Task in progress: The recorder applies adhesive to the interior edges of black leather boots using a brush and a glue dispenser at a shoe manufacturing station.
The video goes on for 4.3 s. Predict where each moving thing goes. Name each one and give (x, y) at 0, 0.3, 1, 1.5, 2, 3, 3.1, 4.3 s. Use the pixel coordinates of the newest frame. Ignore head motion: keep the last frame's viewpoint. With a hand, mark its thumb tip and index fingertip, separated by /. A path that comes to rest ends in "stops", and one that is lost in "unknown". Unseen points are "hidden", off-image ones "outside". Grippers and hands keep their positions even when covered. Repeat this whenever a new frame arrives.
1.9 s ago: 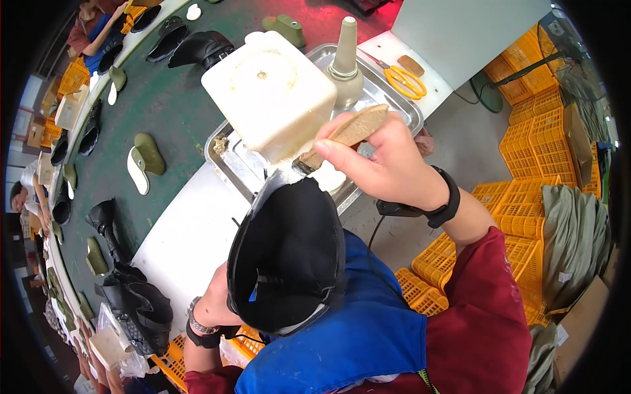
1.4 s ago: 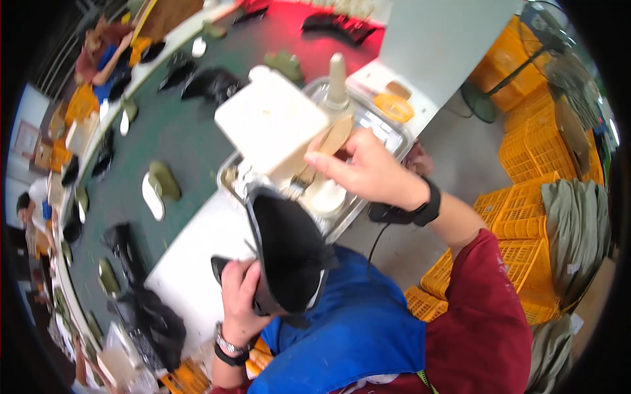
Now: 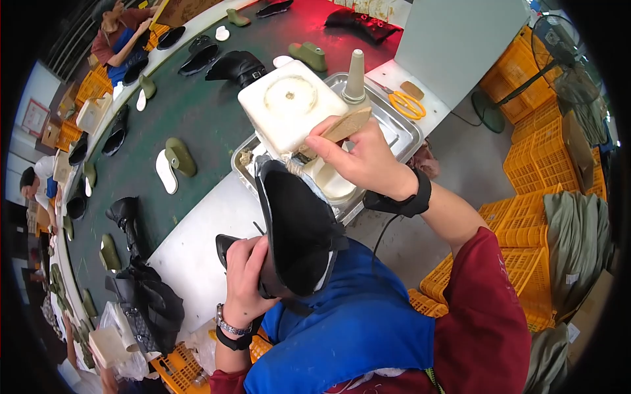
wooden-handled glue brush: (333, 135) (326, 160) (311, 173) (303, 181) (295, 214) (331, 149) (339, 145) (317, 203)
black quilted leather boot upper: (291, 234) (265, 221) (252, 223) (231, 220) (219, 220) (217, 222) (211, 223) (308, 278)
left hand: (287, 279)/(267, 236) (274, 266)/(245, 226) (266, 265)/(234, 224) (249, 254)/(216, 224) (239, 249)/(206, 230) (241, 260)/(199, 231) (238, 262)/(192, 233) (267, 269)/(296, 232)
right hand: (310, 145)/(311, 138) (309, 168)/(313, 167) (299, 176)/(300, 174) (283, 192)/(285, 190) (278, 225)/(281, 226) (312, 152)/(310, 153) (324, 145)/(323, 147) (308, 220)/(294, 210)

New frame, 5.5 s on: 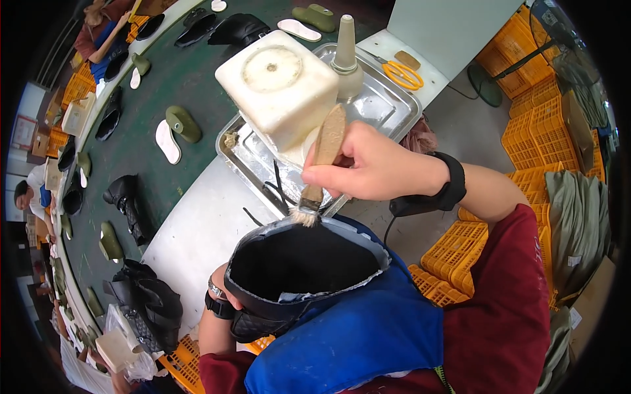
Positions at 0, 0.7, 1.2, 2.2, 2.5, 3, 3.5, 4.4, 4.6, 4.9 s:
wooden-handled glue brush: (322, 165) (320, 161) (321, 194) (296, 157) (342, 118) (327, 134) (327, 107) stops
black quilted leather boot upper: (301, 276) (279, 272) (177, 209) (212, 204) (207, 205) (191, 251) (207, 234) (82, 320) (76, 298) (91, 268)
left hand: (247, 303)/(268, 264) (242, 321)/(246, 250) (197, 246)/(161, 238) (230, 250)/(193, 231) (230, 252)/(184, 234) (158, 276)/(185, 223) (173, 274)/(206, 227) (106, 348)/(101, 343) (92, 319)/(87, 319) (100, 287)/(98, 287)
right hand: (309, 180)/(314, 182) (306, 166)/(308, 168) (311, 186)/(300, 191) (287, 153)/(280, 159) (334, 114)/(327, 119) (338, 150)/(343, 143) (275, 263)/(267, 259) (224, 298)/(206, 290) (234, 295)/(212, 287) (241, 295)/(218, 290)

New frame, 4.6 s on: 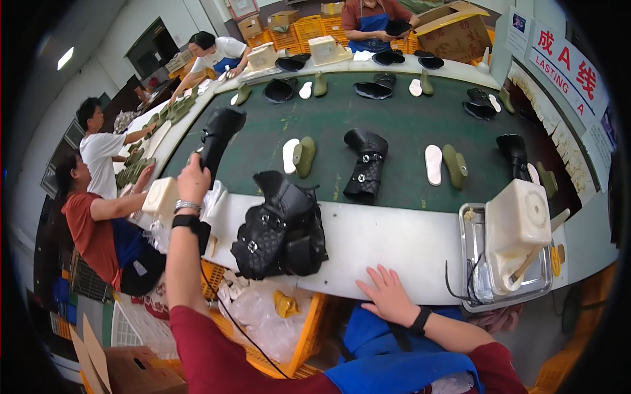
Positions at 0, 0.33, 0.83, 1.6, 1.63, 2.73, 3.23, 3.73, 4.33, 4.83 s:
black quilted leather boot upper: (217, 141) (240, 151) (254, 152) stops
black quilted leather boot upper: hidden hidden hidden hidden hidden (275, 221) (274, 210) (173, 216) (344, 270) (367, 230)
black buckled leather boot upper: (268, 227) (268, 227) (268, 227) (269, 228) (269, 227) (347, 249) (348, 247) (283, 263) hidden hidden
black buckled leather boot upper: (307, 241) (307, 241) (307, 241) (304, 242) (305, 241) (394, 249) (391, 252) (331, 260) (419, 253) (419, 253)
left hand: (205, 168)/(199, 161) (228, 163)/(226, 160) (238, 177)/(229, 155) (276, 249)/(248, 225) (277, 250)/(249, 226) (339, 262)/(343, 254) (257, 232)/(244, 226) (161, 242)/(151, 224) (328, 296)/(327, 298) (350, 231)/(335, 202)
right hand: (366, 304)/(360, 282) (368, 308)/(359, 289) (366, 307)/(358, 286) (367, 301)/(359, 283) (367, 301)/(359, 283) (381, 272)/(375, 270) (384, 277)/(381, 280) (337, 271)/(340, 282) (381, 310)/(390, 276) (411, 305)/(417, 302)

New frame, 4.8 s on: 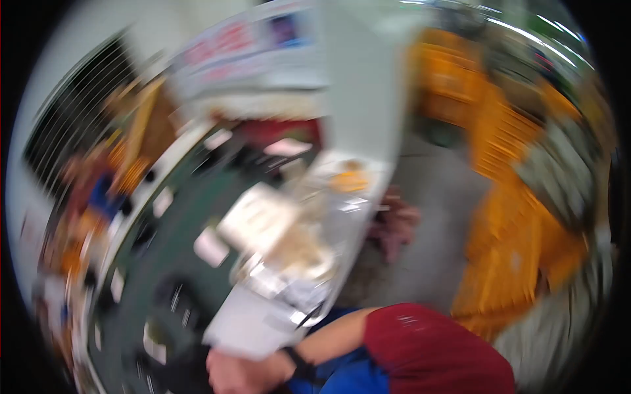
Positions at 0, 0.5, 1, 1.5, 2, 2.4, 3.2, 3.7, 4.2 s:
wooden-handled glue brush: (311, 230) (311, 230) (311, 230) (311, 230) (311, 230) (311, 230) (311, 230) (331, 210) (352, 200)
black quilted leather boot upper: (182, 372) hidden hidden hidden hidden (276, 335) (254, 310) (288, 290) (305, 284)
left hand: (211, 357)/(183, 353) (274, 291)/(256, 270) (286, 294)/(270, 272) (320, 282)/(315, 253) (353, 275)/(358, 245) (292, 373)/(275, 348) (280, 353)/(267, 342) (299, 343)/(282, 321) (307, 339)/(298, 310)
right hand: outside/(233, 391) (243, 385)/(252, 367) (244, 389)/(257, 373) (233, 386)/(241, 369) (225, 361)/(231, 349) (284, 283)/(271, 261) (349, 223)/(345, 214) (332, 221)/(335, 211) (350, 201)/(351, 200)

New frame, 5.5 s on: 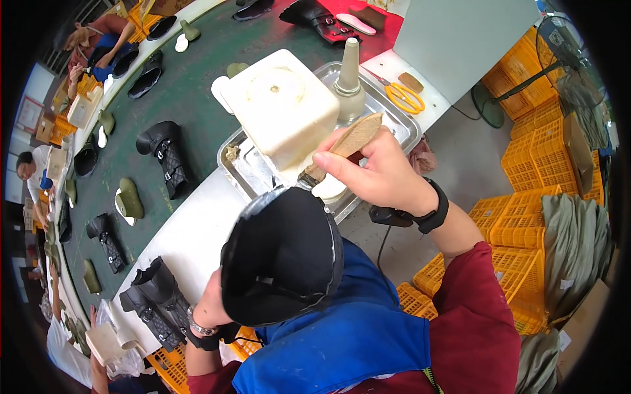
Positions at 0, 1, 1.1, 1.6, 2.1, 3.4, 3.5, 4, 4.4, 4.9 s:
wooden-handled glue brush: (340, 151) (321, 156) (324, 142) (301, 175) (292, 197) (260, 235) (259, 234) (259, 229) (242, 255) (231, 269)
black quilted leather boot upper: (281, 256) (269, 252) (272, 255) (279, 266) (274, 274) (213, 252) (211, 252) (203, 253) (195, 253) (184, 252)
left hand: (262, 309)/(247, 260) (262, 285)/(246, 260) (263, 287)/(253, 264) (266, 295)/(264, 277) (261, 301)/(255, 280) (228, 287)/(198, 271) (227, 286)/(198, 270) (221, 287)/(193, 273) (214, 284)/(187, 270) (202, 278)/(180, 268)
right hand: (321, 163)/(320, 160) (304, 158)/(314, 164) (307, 144)/(309, 146) (295, 197)/(286, 191) (282, 219)/(269, 213) (260, 232)/(264, 228) (258, 231)/(263, 227) (258, 223)/(260, 219) (244, 245)/(245, 241) (234, 255)/(236, 256)

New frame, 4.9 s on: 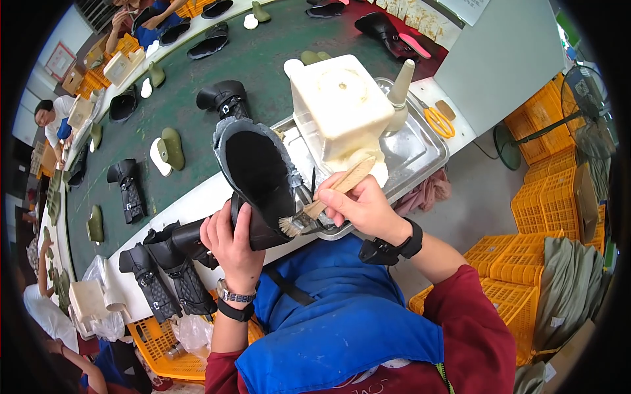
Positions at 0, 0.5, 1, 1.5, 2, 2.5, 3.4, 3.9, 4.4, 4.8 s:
wooden-handled glue brush: (330, 195) (325, 211) (320, 218) (378, 162) (384, 172) (359, 169) (349, 181) (345, 196) (325, 200) (323, 200)
black quilted leather boot upper: (248, 192) (246, 194) (246, 198) (220, 184) (254, 232) (309, 260) (309, 277) (302, 282) (309, 288) (303, 284)
left hand: (253, 227)/(244, 204) (253, 230)/(242, 211) (239, 228)/(246, 210) (237, 239)/(194, 195) (233, 247)/(234, 196) (285, 261)/(298, 210) (242, 288)/(290, 255) (240, 299)/(285, 255) (242, 307)/(293, 265) (235, 306)/(285, 260)
right hand: (323, 192)/(320, 196) (312, 214)/(312, 208) (308, 224)/(305, 227) (364, 164)/(359, 162) (380, 173)/(380, 173) (348, 172)/(340, 171) (334, 197)/(333, 194) (334, 206)/(334, 205) (311, 218)/(313, 213) (308, 216)/(309, 213)

